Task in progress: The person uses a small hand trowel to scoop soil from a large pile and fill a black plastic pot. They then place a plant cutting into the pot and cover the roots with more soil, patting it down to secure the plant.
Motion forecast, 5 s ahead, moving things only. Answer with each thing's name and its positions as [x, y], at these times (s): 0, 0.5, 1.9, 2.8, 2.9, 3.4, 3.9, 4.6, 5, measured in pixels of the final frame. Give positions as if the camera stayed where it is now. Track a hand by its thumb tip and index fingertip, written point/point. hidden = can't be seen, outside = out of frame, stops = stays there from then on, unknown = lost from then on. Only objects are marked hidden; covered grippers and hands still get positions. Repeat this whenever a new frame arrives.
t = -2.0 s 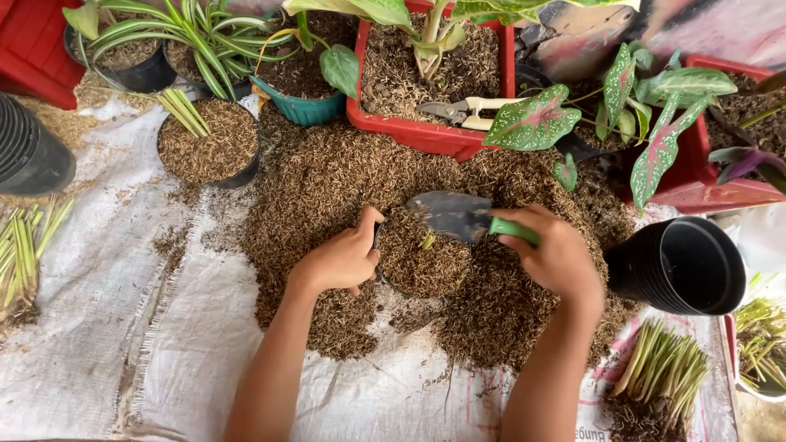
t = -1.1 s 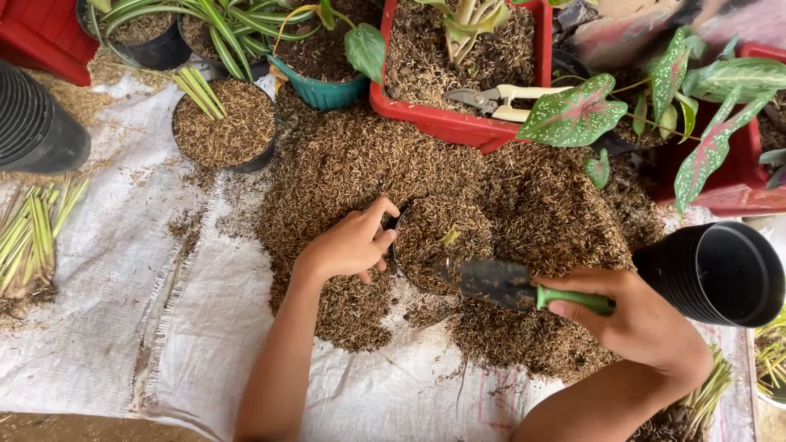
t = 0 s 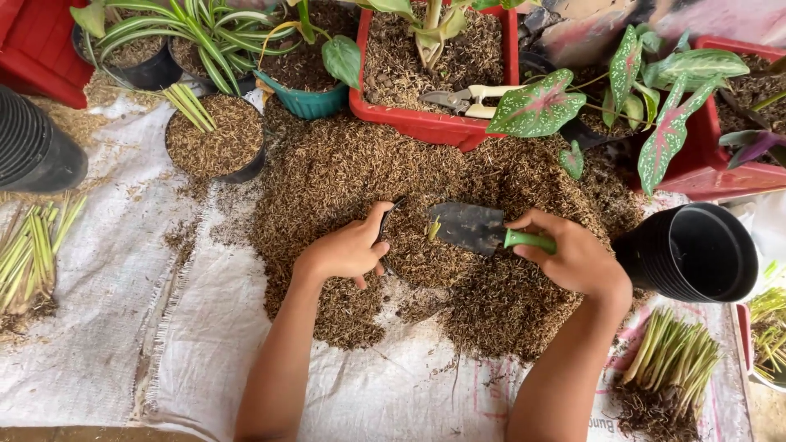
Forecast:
hand trowel with green handle: [489, 232] [480, 219] [467, 202] [464, 213] [467, 211] [462, 222] [467, 213] [458, 226] [458, 217]
left hand: [378, 247]/[387, 212] [378, 246]/[383, 213] [374, 240]/[382, 215] [376, 242]/[377, 217] [372, 244]/[379, 219] [375, 236]/[383, 210] [371, 232]/[379, 197] [370, 225]/[379, 201] [385, 258]/[377, 226]
right hand: [519, 248]/[507, 234] [514, 233]/[499, 218] [497, 217]/[486, 200] [497, 227]/[486, 207] [499, 224]/[488, 205] [497, 235]/[482, 220] [503, 228]/[490, 213] [493, 235]/[482, 227] [492, 226]/[482, 217]

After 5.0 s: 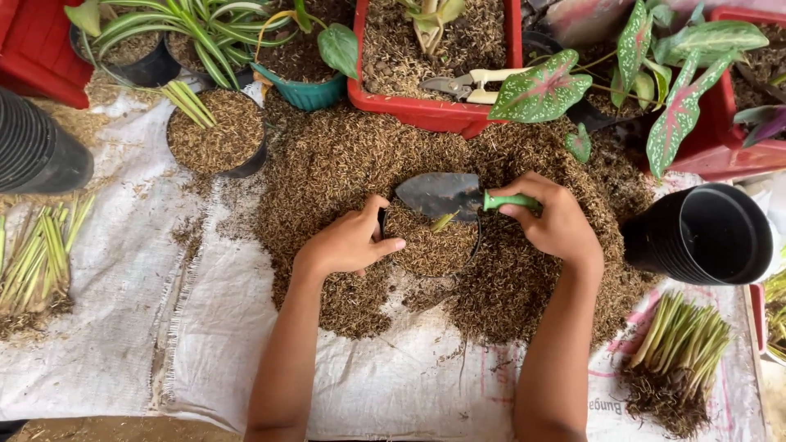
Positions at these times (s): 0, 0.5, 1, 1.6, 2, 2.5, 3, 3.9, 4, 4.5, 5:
hand trowel with green handle: [467, 198] [547, 197] [510, 189] [479, 179] [473, 178] [499, 195] [480, 210] [519, 193] [534, 190] [541, 162] [515, 201]
left hand: [392, 240]/[384, 208] [394, 246]/[387, 196] [387, 228]/[387, 202] [378, 225]/[387, 200] [381, 212]/[389, 200] [380, 220]/[387, 198] [382, 221]/[391, 199] [379, 221]/[389, 195] stops
right hand: [502, 206]/[491, 197] [583, 219]/[575, 200] [527, 200]/[537, 195] [482, 192]/[491, 185] [477, 193]/[482, 178] [523, 204]/[522, 185] [511, 223]/[501, 216] [538, 215]/[548, 203] [555, 214]/[565, 201] [564, 180]/[573, 164] [530, 217]/[533, 204]

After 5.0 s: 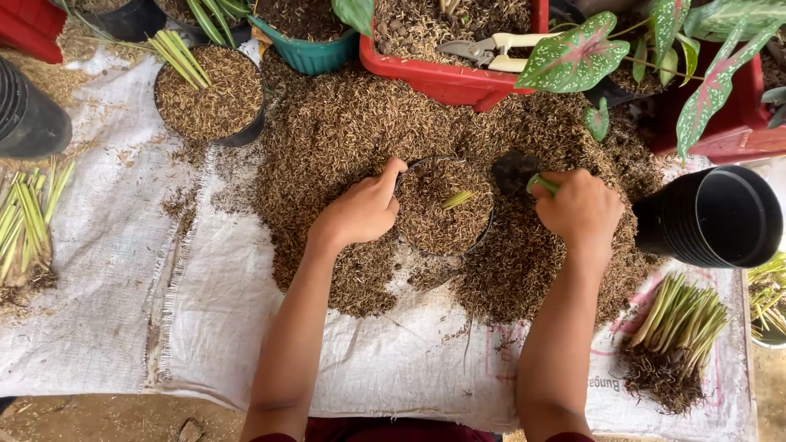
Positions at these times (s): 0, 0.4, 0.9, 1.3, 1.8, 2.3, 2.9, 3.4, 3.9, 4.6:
hand trowel with green handle: [523, 177] [517, 176] [504, 167] [494, 167] [509, 173] [517, 146] [542, 175] [511, 171] [540, 182] [507, 170]
right hand: [538, 194]/[542, 180] [535, 192]/[538, 180] [523, 179]/[523, 170] [509, 176]/[508, 164] [540, 194]/[531, 172] [542, 176]/[539, 153] [570, 201]/[568, 173] [545, 189]/[539, 167] [570, 199]/[568, 191] [534, 185]/[530, 177]

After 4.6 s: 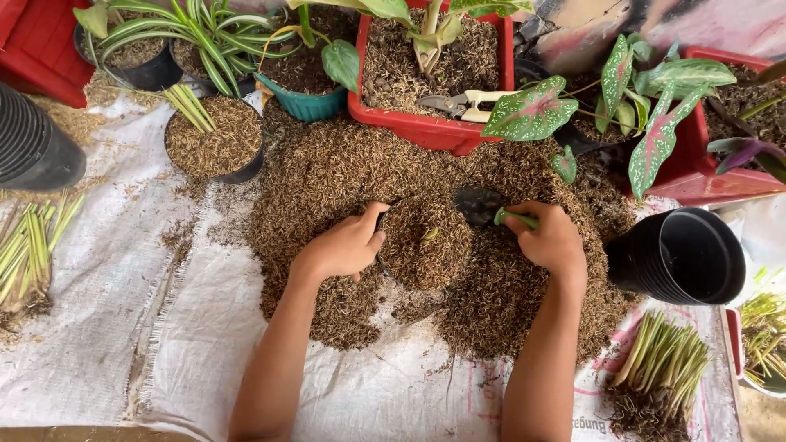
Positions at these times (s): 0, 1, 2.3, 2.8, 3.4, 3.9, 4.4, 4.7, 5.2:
hand trowel with green handle: [488, 209] [479, 205] [504, 182] [466, 235] [466, 220] [459, 212] [473, 206] [460, 224] [457, 215]
right hand: [512, 223]/[509, 215] [499, 216]/[493, 209] [533, 220]/[520, 200] [505, 254]/[496, 259] [501, 242]/[491, 241] [483, 220]/[483, 220] [500, 215]/[492, 201] [489, 234]/[479, 229] [479, 227]/[473, 219]

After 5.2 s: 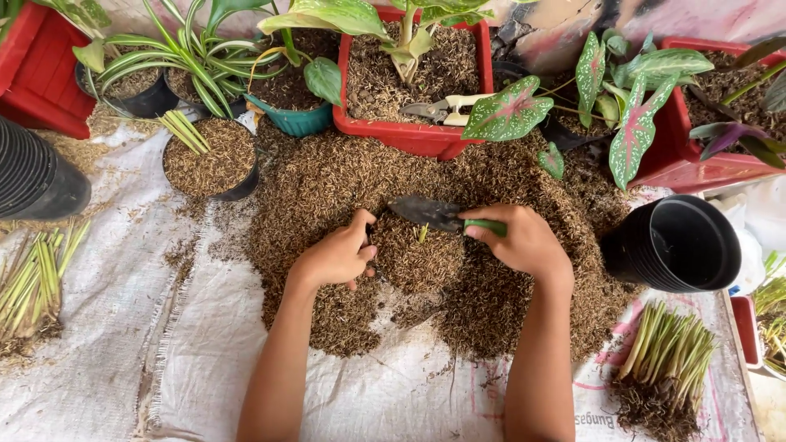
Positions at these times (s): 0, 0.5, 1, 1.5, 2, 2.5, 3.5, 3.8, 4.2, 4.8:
hand trowel with green handle: [448, 219] [457, 202] [469, 212] [451, 219] [452, 217] [445, 215] [466, 208] [451, 211] [457, 211] [450, 212]
right hand: [470, 229]/[464, 221] [484, 205]/[470, 200] [495, 212]/[478, 207] [476, 217]/[455, 213] [476, 215]/[457, 215] [468, 215]/[450, 209] [494, 212]/[475, 206] [478, 210]/[459, 209] [486, 210]/[467, 206] [476, 213]/[458, 208]

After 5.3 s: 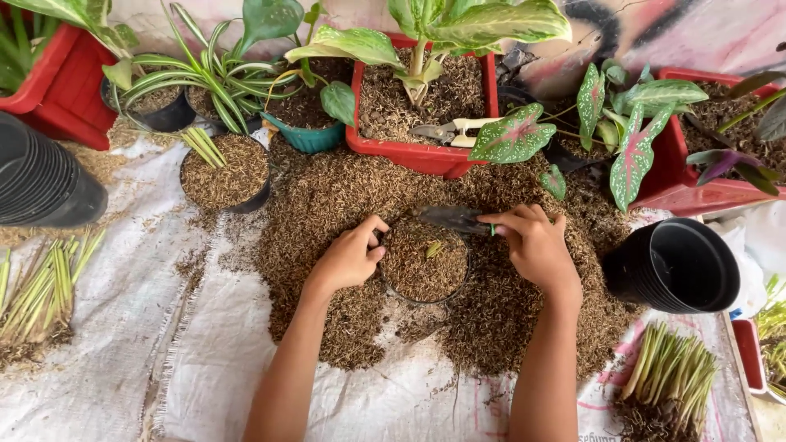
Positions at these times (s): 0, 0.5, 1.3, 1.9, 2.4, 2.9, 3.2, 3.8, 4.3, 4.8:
hand trowel with green handle: [475, 222] [464, 239] [450, 228] [507, 230] [460, 247] [469, 234] [483, 220] [478, 242] stops
left hand: [377, 250]/[384, 233] [379, 235]/[385, 225] [368, 223]/[370, 213] [439, 255]/[439, 238] [434, 271]/[417, 248] [424, 247]/[420, 237] [429, 254]/[429, 232] [448, 264]/[438, 221] [421, 272]/[406, 208] [403, 255]/[399, 224]
right hand: [497, 227]/[481, 222] [481, 231]/[466, 227] [474, 229]/[459, 227] [534, 254]/[510, 221] [489, 275]/[461, 256] [497, 262]/[468, 236] [504, 246]/[487, 222] [434, 216]/[435, 189] [442, 291]/[450, 216] [428, 321]/[431, 211]

